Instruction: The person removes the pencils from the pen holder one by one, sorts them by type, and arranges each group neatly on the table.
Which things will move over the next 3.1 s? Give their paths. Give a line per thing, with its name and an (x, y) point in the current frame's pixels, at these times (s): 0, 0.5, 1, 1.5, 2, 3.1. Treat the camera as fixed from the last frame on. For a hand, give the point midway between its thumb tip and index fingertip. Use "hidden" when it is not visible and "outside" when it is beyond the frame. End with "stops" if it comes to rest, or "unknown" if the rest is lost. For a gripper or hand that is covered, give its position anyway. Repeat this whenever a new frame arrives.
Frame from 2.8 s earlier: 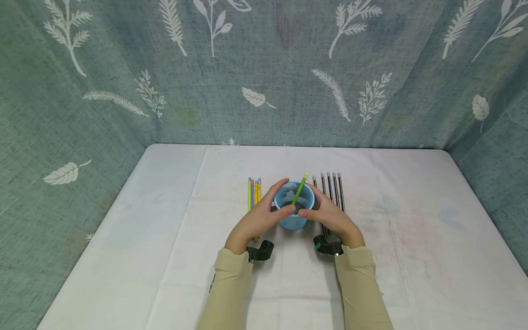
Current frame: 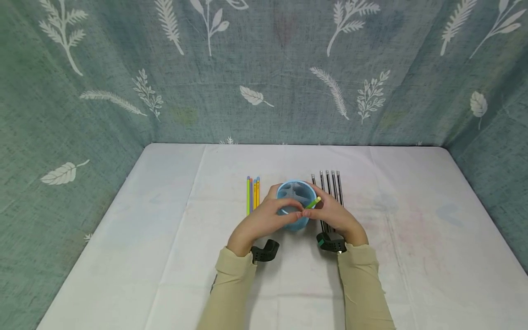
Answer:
green pencil with pale eraser: (307, 209) (307, 209) (305, 210) (301, 210) (294, 202) (243, 180)
left hand: (292, 214) (292, 213) (291, 212) (288, 213) (283, 207) (232, 173)

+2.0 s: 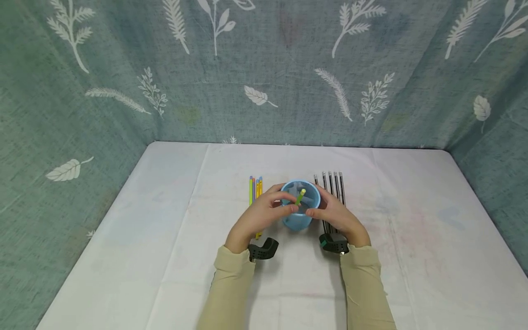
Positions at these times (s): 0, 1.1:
green pencil with pale eraser: (299, 202) (247, 179)
left hand: (287, 207) (236, 172)

